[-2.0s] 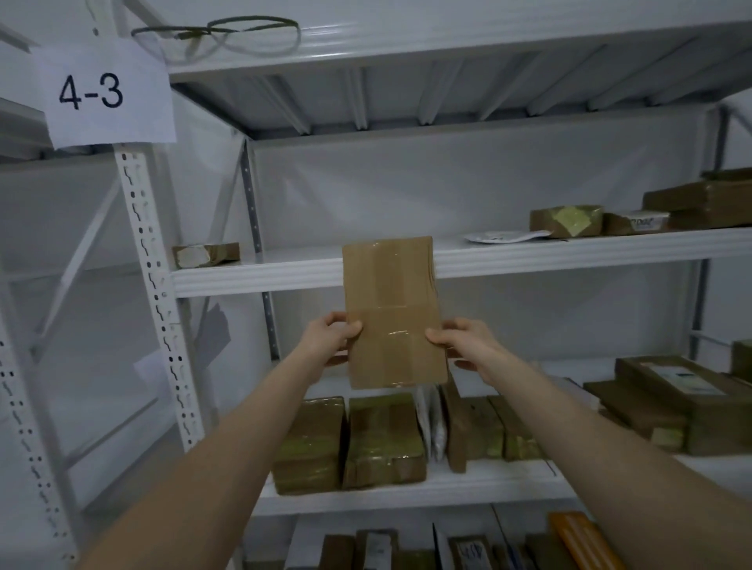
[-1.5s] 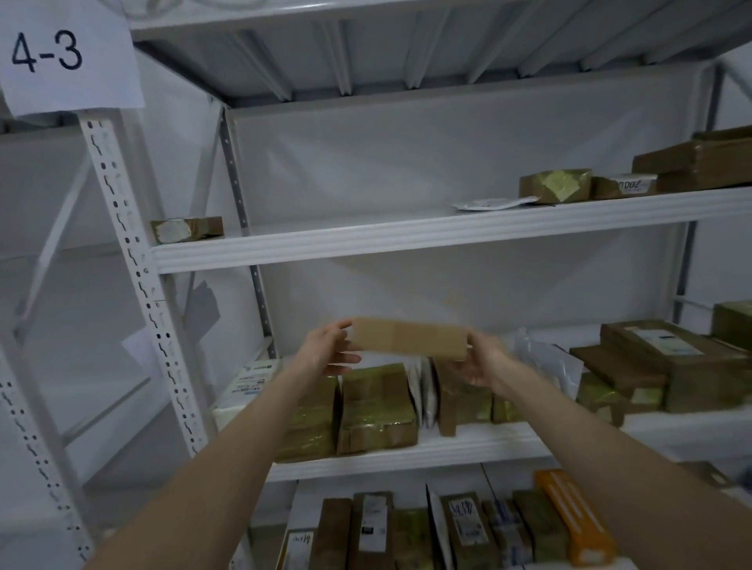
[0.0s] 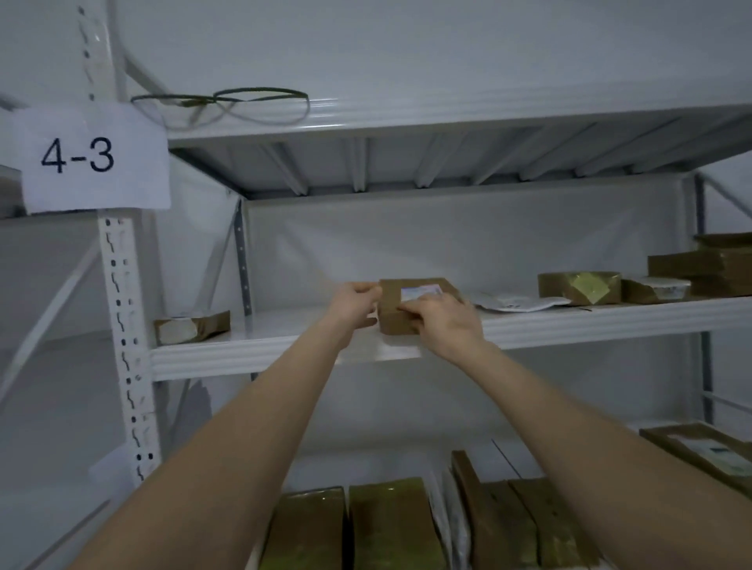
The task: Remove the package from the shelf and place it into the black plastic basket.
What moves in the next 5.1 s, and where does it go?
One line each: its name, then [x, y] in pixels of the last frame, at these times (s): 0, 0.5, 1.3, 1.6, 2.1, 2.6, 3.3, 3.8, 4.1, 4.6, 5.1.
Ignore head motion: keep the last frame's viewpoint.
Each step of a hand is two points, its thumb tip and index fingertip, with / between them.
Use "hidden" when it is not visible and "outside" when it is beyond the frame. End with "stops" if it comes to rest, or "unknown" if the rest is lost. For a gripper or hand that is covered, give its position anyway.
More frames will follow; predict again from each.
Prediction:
small package with white label: [192, 328] [192, 328] [252, 304] [287, 294] [285, 298] [249, 432] outside outside outside outside outside
left hand: [380, 291]/[380, 290] [245, 276]/[250, 265] [233, 314]/[232, 295] [271, 311]/[270, 286] [268, 317]/[260, 294] [228, 467]/[222, 437] outside outside outside outside outside
right hand: [411, 313]/[394, 302] [254, 319]/[261, 299] [265, 311]/[267, 302] [302, 306]/[308, 287] [300, 308]/[306, 300] [249, 473]/[266, 428] outside outside outside outside outside

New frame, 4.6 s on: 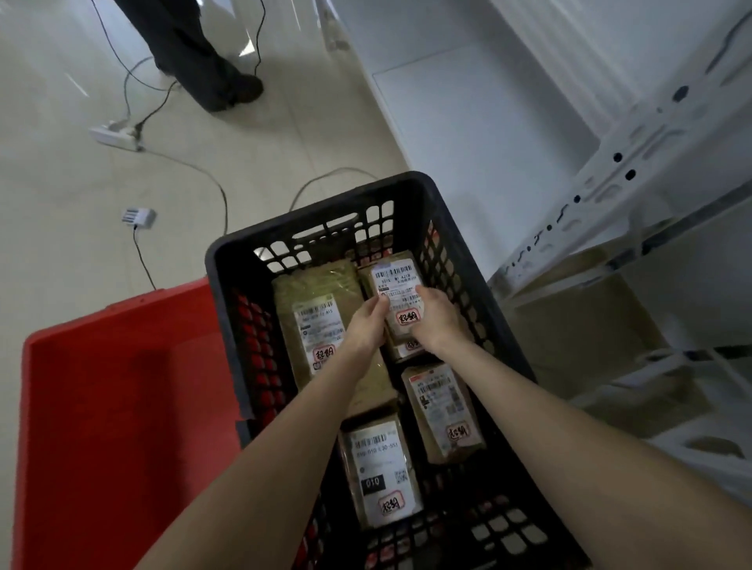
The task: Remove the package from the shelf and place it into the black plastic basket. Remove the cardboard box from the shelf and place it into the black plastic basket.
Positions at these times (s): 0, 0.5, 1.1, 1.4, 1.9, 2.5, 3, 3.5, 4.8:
left hand: [385, 299]/[387, 300] [402, 386]/[400, 331] outside unknown
right hand: [408, 317]/[419, 284] [444, 393]/[474, 342] outside unknown

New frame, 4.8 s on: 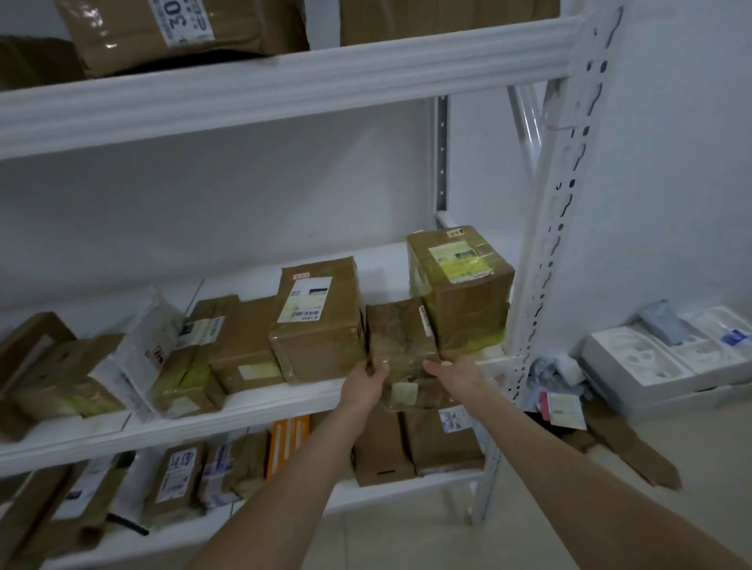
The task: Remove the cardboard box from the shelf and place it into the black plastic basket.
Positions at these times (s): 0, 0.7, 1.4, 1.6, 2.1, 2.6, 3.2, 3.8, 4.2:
taped cardboard box with 010 label: [403, 350] [390, 333] [311, 317] [320, 342] [337, 331] [323, 345] [298, 351] [301, 382] [277, 413]
left hand: [387, 361]/[377, 363] [369, 370]/[344, 337] [221, 338]/[241, 341] [243, 335]/[262, 347] [265, 343]/[286, 343] [270, 374]/[266, 364] [288, 404]/[247, 332] [277, 416]/[250, 354] [254, 455]/[224, 394]
right hand: [421, 362]/[431, 360] [412, 384]/[410, 344] [353, 343]/[345, 341] [355, 328]/[349, 344] [367, 350]/[378, 338] [374, 340]/[432, 316] [331, 396]/[356, 369] [331, 412]/[347, 358] [305, 444]/[323, 381]

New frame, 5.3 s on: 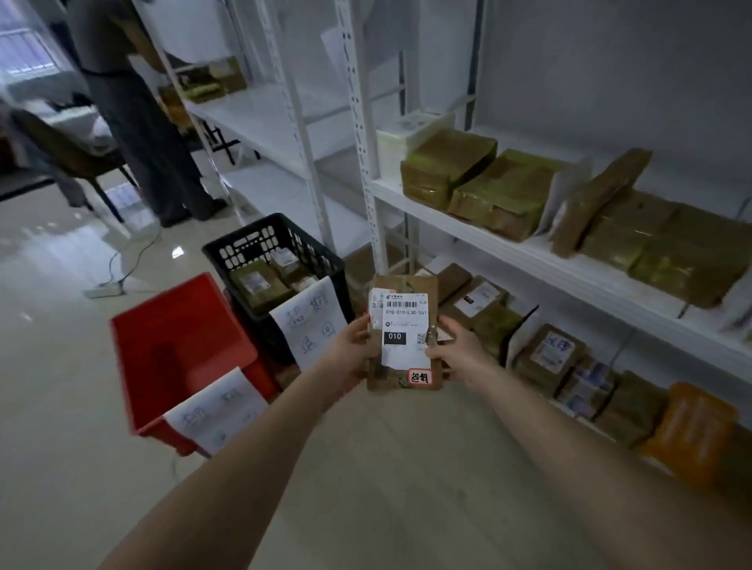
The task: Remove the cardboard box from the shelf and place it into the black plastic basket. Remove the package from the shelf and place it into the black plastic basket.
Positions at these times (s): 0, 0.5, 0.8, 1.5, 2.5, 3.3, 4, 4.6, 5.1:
taped cardboard box with 010 label: [404, 333] [317, 258] [273, 222] [255, 258] [247, 265] [247, 265] hidden hidden hidden
left hand: [384, 348]/[379, 316] [303, 267]/[291, 252] [262, 230]/[249, 220] [247, 260]/[244, 256] [264, 268]/[260, 253] [370, 273]/[394, 254] [719, 426]/outside outside outside
right hand: [425, 354]/[435, 314] [334, 263]/[337, 240] [290, 227]/[290, 208] [268, 256]/[267, 247] [285, 254]/[290, 250] [391, 277]/[415, 264] outside outside outside

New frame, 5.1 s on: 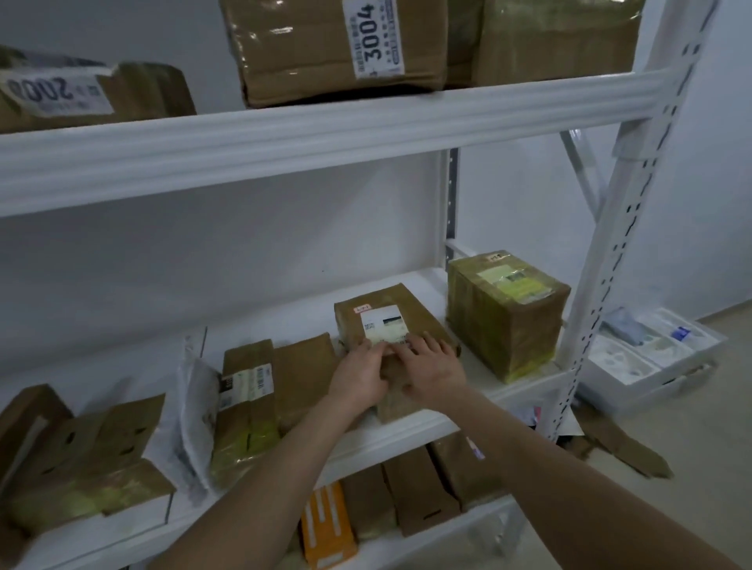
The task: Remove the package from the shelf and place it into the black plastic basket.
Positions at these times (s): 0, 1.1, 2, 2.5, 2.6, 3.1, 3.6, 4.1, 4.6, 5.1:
brown box with blue-cornered label: [305, 376] [335, 399] [325, 353] [335, 360] [329, 361] [324, 361] [335, 369] [340, 365] [325, 361] [204, 406]
large brown box with label and red sticker: [394, 341] [444, 334] stops
left hand: [382, 376]/[390, 341] [312, 392]/[294, 393] [285, 337]/[286, 351] [306, 367]/[303, 354] [309, 353]/[300, 351] [325, 373]/[296, 328] [300, 359]/[286, 339] [322, 374]/[297, 349] [309, 394]/[285, 356] [175, 461]/[141, 424]
right hand: [405, 377]/[393, 337] [344, 381]/[356, 372] [363, 369]/[362, 333] [359, 360]/[361, 361] [354, 366]/[359, 365] [362, 346]/[350, 354] [340, 362]/[353, 351] [352, 376]/[354, 345] [344, 371]/[355, 338] [228, 409]/[243, 379]

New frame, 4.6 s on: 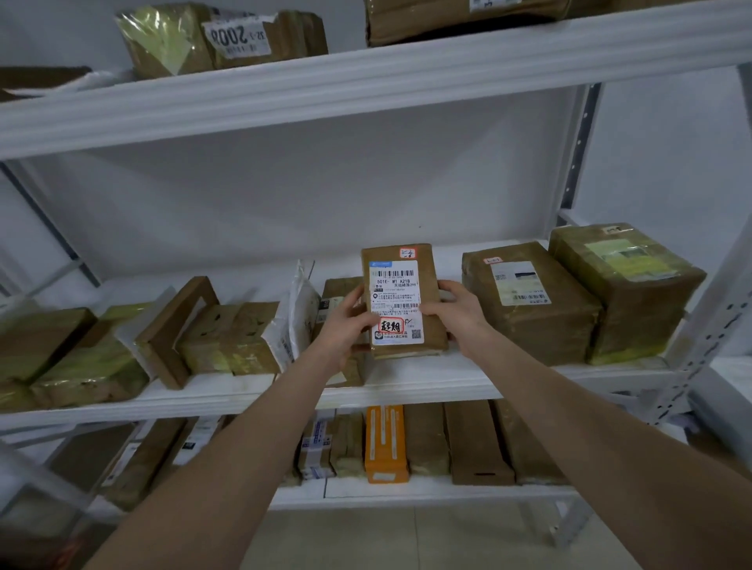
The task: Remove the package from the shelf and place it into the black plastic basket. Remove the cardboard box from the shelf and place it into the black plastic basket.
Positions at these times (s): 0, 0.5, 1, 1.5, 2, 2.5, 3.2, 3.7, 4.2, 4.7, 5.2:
brown box with blue-cornered label: [402, 299] [301, 309] [104, 477] outside outside outside outside outside outside outside hidden
left hand: [383, 320]/[368, 286] [277, 337]/[259, 308] [69, 522]/[61, 485] outside outside outside outside outside outside [73, 523]/[104, 467] [229, 464]/[241, 406]
right hand: [417, 308]/[433, 283] [318, 309]/[332, 292] [128, 477]/[144, 451] outside outside outside outside outside outside [92, 522]/[122, 479] [262, 467]/[291, 434]

